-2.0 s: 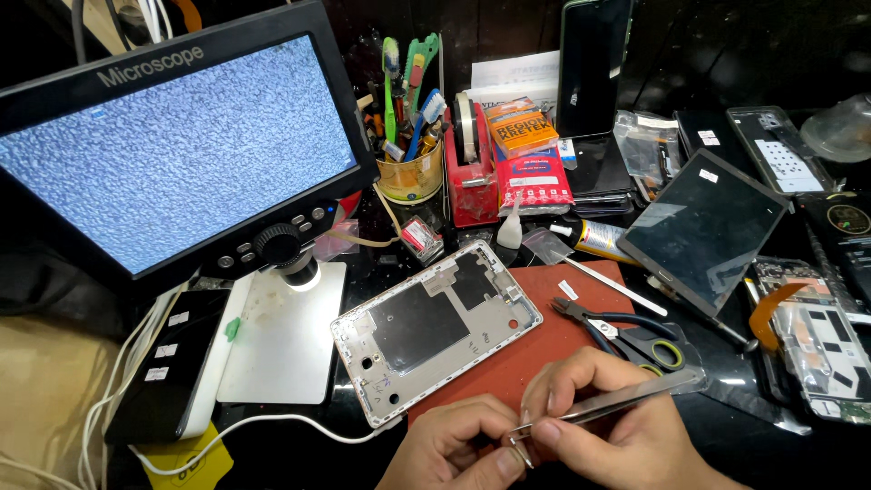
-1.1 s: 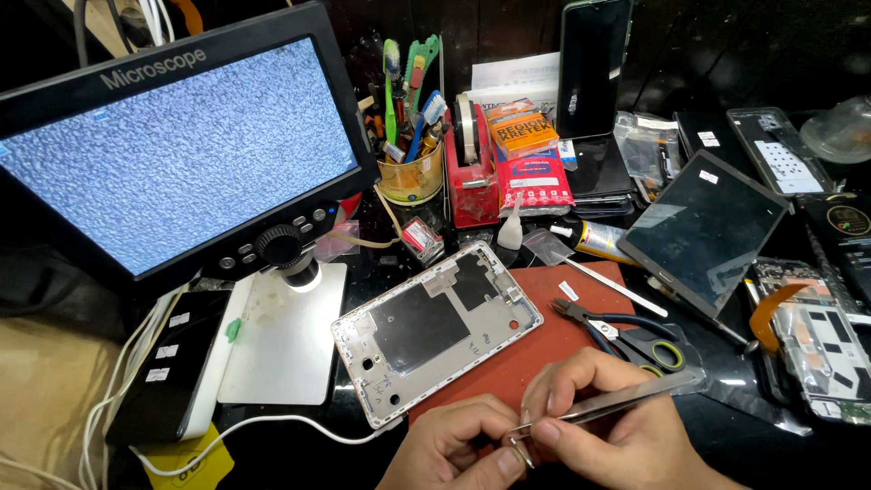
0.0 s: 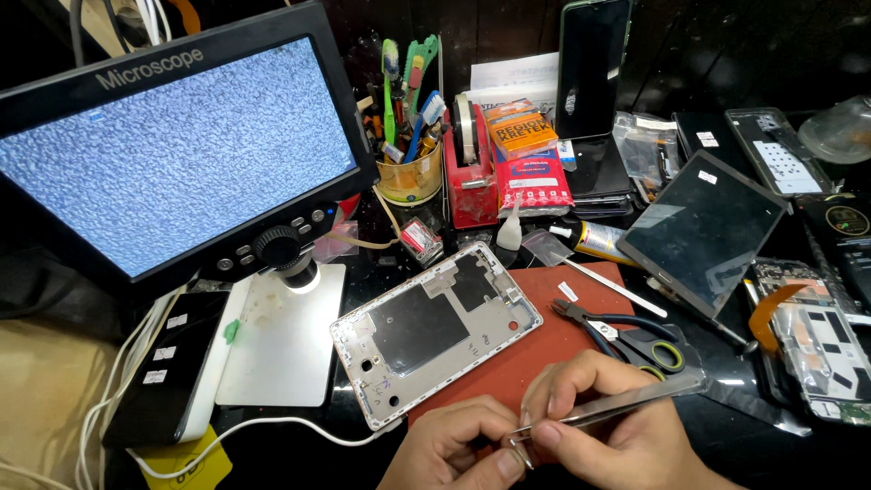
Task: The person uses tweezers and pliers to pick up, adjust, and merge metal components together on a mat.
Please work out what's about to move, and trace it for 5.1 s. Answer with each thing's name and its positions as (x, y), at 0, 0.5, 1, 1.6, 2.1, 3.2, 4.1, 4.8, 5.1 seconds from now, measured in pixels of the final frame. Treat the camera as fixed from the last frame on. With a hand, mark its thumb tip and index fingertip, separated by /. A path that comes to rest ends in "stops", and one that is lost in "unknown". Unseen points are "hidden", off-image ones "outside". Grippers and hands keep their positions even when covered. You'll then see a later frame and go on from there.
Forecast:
metal tweezers: (608, 406) (608, 405) (608, 406) (608, 405) (611, 407) (610, 404) (655, 408) (613, 423) (611, 394)
small thin metal strip: (523, 455) (522, 454) (524, 454) (524, 454) (526, 455) (525, 454) (483, 401) (511, 398) (517, 392)
left hand: (524, 457)/(527, 455) (521, 457)/(525, 455) (522, 457)/(522, 458) (523, 456)/(522, 459) (523, 456)/(524, 457) (525, 455)/(529, 457) (495, 408)/(503, 413) (512, 401)/(517, 400) (513, 398)/(518, 395)
right hand: (540, 431)/(559, 420) (541, 433)/(561, 421) (540, 433)/(559, 421) (542, 429)/(561, 418) (544, 434)/(563, 422) (544, 430)/(563, 419) (588, 398)/(570, 410) (526, 404)/(528, 395) (530, 397)/(534, 399)

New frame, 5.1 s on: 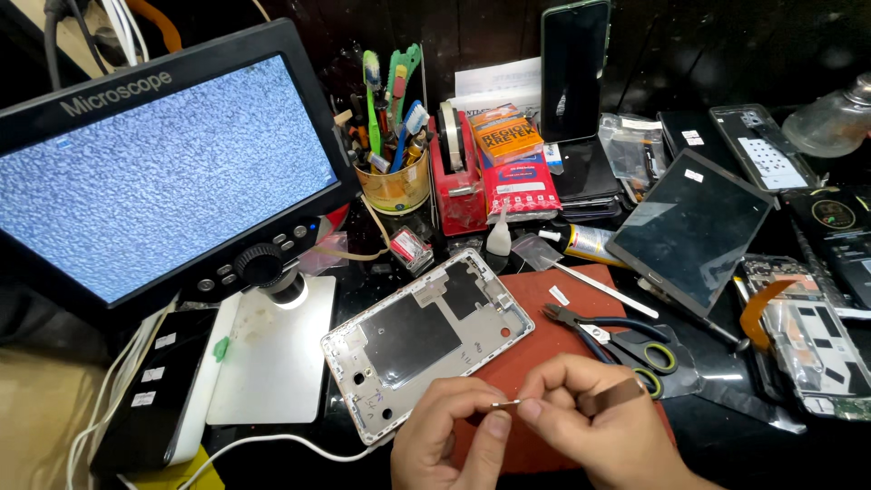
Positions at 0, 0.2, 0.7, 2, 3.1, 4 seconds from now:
metal tweezers: (602, 400) (601, 384) (598, 384) (598, 412) (761, 271) (657, 474)
small thin metal strip: (506, 403) (512, 396) (508, 400) (502, 412) (409, 402) (398, 422)
left hand: (500, 411)/(505, 407) (497, 408)/(498, 400) (494, 409)/(498, 407) (501, 420)/(498, 410) (418, 405)/(419, 404) (402, 415)/(401, 416)
right hand: (521, 407)/(525, 408) (525, 395)/(532, 403) (521, 397)/(529, 407) (518, 414)/(520, 414) (712, 254)/(686, 275) (627, 480)/(630, 464)

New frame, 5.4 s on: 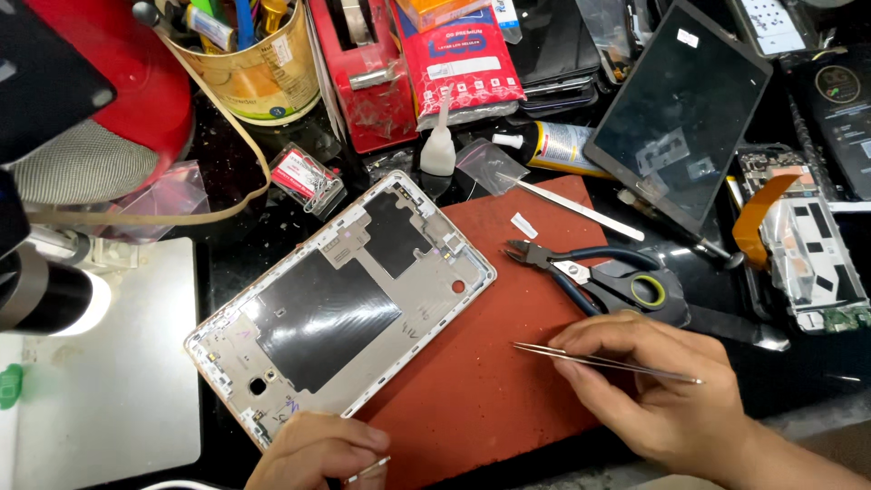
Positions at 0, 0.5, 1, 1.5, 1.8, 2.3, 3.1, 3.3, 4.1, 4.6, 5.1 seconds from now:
metal tweezers: (608, 363) (602, 363) (613, 367) outside outside outside outside outside (648, 440) (656, 420) (679, 411)
small thin metal strip: (366, 471) (369, 459) (365, 450) (365, 452) (365, 452) (366, 456) (368, 456) (368, 456) (369, 454) (372, 455) (416, 469)
left hand: (378, 447)/(367, 460) (379, 442)/(376, 456) (370, 439)/(370, 444) (362, 449)/(366, 448) (360, 454)/(361, 450) (362, 456)/(363, 452) (367, 457)/(365, 454) (368, 456)/(366, 454) (366, 458)/(367, 454) (369, 458)/(371, 453) (406, 476)/(414, 474)
right hand: (562, 367)/(567, 352) (556, 367)/(558, 353) (564, 374)/(567, 360) outside outside outside outside outside (622, 457)/(622, 441) (641, 432)/(633, 420) (650, 423)/(642, 402)

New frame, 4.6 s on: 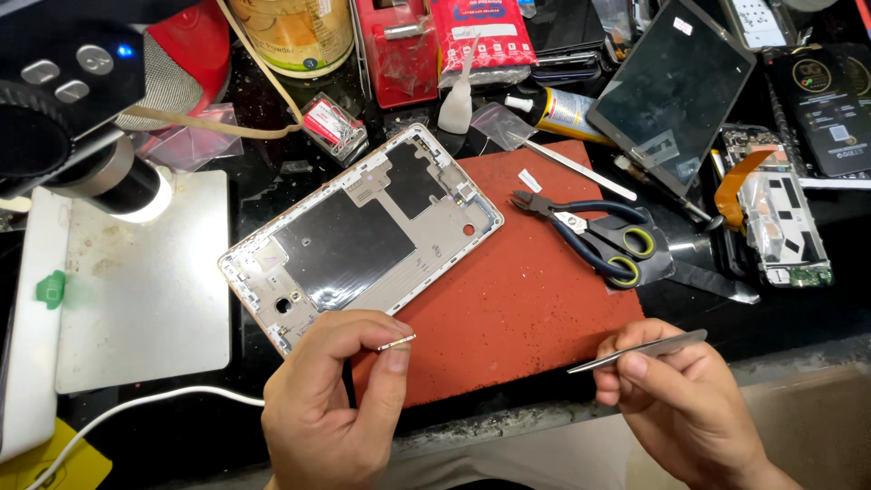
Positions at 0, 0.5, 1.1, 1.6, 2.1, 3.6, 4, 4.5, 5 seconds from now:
metal tweezers: (640, 351) (660, 340) (605, 385) (600, 392) (597, 393) (596, 390) (596, 391) (596, 391) (636, 348)
small thin metal strip: (396, 342) (434, 353) (483, 361) (484, 363) (485, 362) (484, 359) (486, 361) (485, 360) (474, 358)
left hand: (393, 345)/(395, 340) (426, 358)/(433, 357) (480, 355)/(481, 356) stops
right hand: (626, 362)/(620, 352) (634, 352)/(628, 334) (553, 383)/(567, 370) (545, 384)/(559, 377) (539, 384)/(555, 379) (542, 382)/(556, 374) (541, 386)/(555, 377) (541, 386)/(558, 377) (587, 353)/(603, 338)

